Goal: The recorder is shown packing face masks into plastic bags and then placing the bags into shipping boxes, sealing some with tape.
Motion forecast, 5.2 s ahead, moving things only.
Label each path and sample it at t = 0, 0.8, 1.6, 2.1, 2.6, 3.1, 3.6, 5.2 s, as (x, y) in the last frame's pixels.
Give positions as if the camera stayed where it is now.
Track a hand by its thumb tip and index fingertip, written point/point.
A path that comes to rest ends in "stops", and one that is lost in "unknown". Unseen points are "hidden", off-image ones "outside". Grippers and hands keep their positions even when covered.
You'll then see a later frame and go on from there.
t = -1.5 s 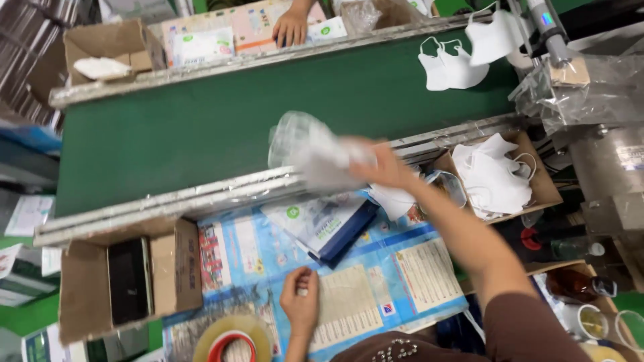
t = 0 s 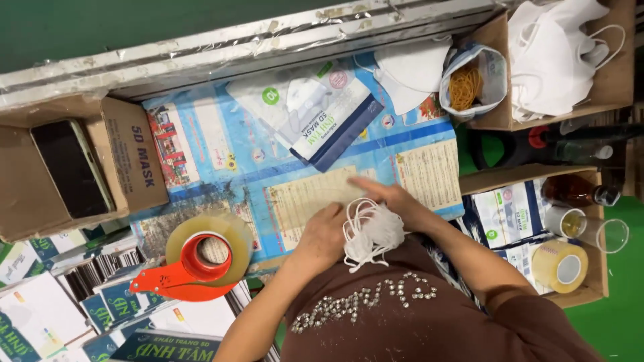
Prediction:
stack of white face masks: (373, 231) (416, 140) (394, 166) hidden hidden hidden hidden hidden
white and navy plastic mask bag: (307, 111) (316, 103) (300, 136) (288, 226) (369, 262) (345, 276) (317, 263) (162, 271)
left hand: (354, 232)/(360, 213) (350, 138)/(348, 136) (344, 159)/(340, 156) (372, 217)/(367, 202) (396, 244)/(378, 201) (383, 225)/(375, 205) (349, 207)/(341, 186) unknown
right hand: (364, 219)/(351, 182) (392, 154)/(386, 142) (362, 177)/(357, 167) (392, 193)/(383, 170) (424, 194)/(424, 192) (400, 197)/(396, 188) (398, 205)/(399, 203) (301, 310)/(287, 301)

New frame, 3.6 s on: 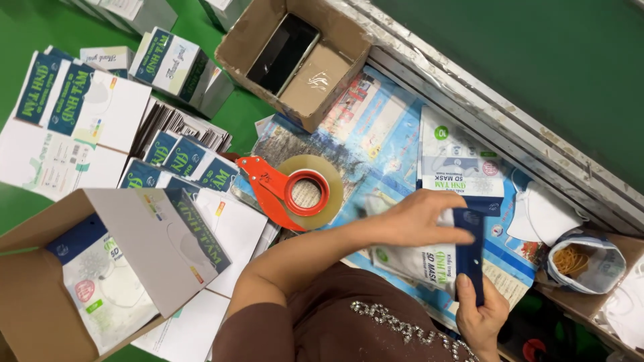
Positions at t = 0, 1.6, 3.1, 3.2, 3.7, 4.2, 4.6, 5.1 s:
white and navy plastic mask bag: (428, 251) (351, 162) stops
white printed cardboard mask box: (111, 271) (111, 271) (117, 335) (124, 323) (145, 298) (159, 288) (151, 313) outside
red tape dispenser with tape roll: (299, 194) (299, 194) (299, 194) (299, 194) (309, 192) (275, 206) (176, 282) (183, 277)
right hand: (463, 277)/(459, 277) (331, 285)/(324, 269) (187, 302)/(155, 286) (189, 302)/(157, 289) (302, 232)/(303, 198) (310, 217)/(297, 200) (216, 295)/(201, 270) (222, 293)/(212, 261)

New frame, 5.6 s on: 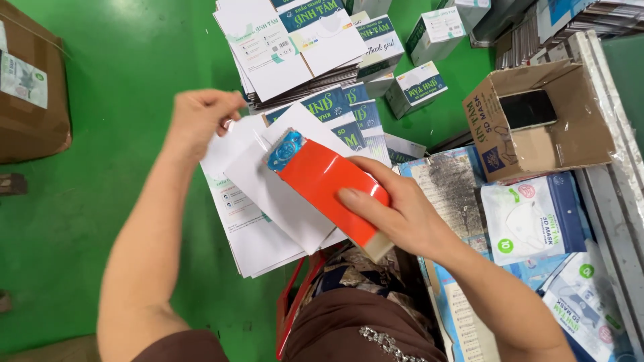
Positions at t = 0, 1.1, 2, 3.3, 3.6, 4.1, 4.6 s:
white printed cardboard mask box: (292, 186) (303, 167) outside hidden hidden hidden hidden
red tape dispenser with tape roll: (330, 191) (390, 232) (453, 198) (443, 184) stops
stack of white face masks: hidden hidden hidden outside outside outside (521, 293)
left hand: (241, 101)/(245, 109) (261, 142)/(252, 143) outside (479, 272)/(481, 269) (480, 270)/(482, 267) (481, 268)/(484, 265) (484, 291)/(500, 281)
right hand: (347, 193)/(346, 164) (355, 259)/(367, 215) (447, 250)/(477, 225) outside outside outside (490, 320)/(529, 302)

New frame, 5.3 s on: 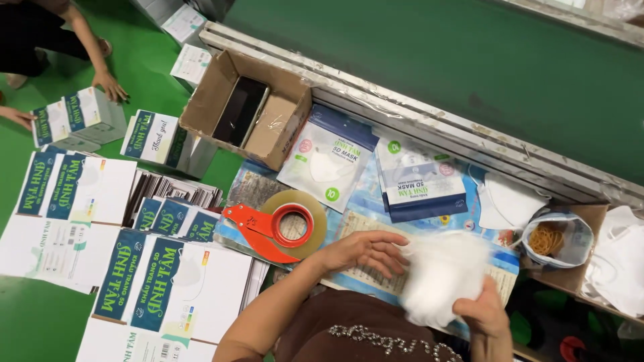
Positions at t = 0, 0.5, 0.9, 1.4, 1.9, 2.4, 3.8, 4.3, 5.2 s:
stack of white face masks: (445, 277) (397, 275) (409, 306) (469, 239) (466, 236) (476, 224) hidden hidden hidden
white and navy plastic mask bag: (421, 179) (421, 179) (421, 179) (410, 176) (416, 166) (421, 176) (445, 289) (432, 268) (334, 165)
left hand: (387, 276)/(398, 244) (390, 279)/(401, 259) (396, 293)/(417, 286) (411, 211)/(414, 207) (419, 203)/(421, 200) (438, 200)/(435, 200) (463, 285)/(461, 275) (448, 243)/(441, 238) (330, 170)/(311, 143)
right hand: (438, 296)/(430, 261) (400, 287)/(407, 266) (397, 298)/(398, 264) (443, 243)/(440, 232) (440, 243)/(447, 230) (450, 231)/(453, 218) (476, 285)/(492, 268) (471, 287)/(473, 276) (402, 281)/(401, 274)

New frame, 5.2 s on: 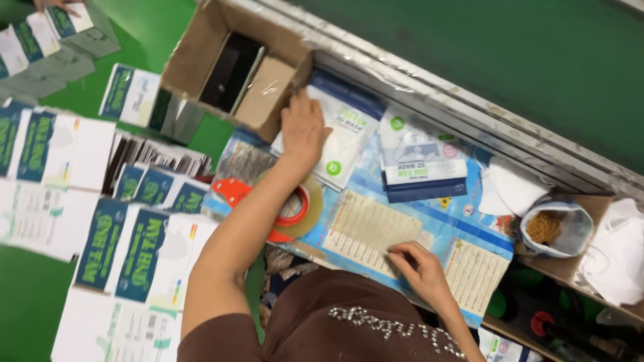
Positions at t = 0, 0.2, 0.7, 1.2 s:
flattened printed mask carton: (151, 292) (151, 292) (151, 292) (166, 313)
left hand: (331, 136)/(314, 104) (306, 143)/(292, 119) (120, 274)/(79, 280) (115, 287)/(93, 286)
right hand: (394, 259)/(393, 252) (378, 262)/(377, 253) (294, 320)/(275, 299) (244, 311)/(244, 287)

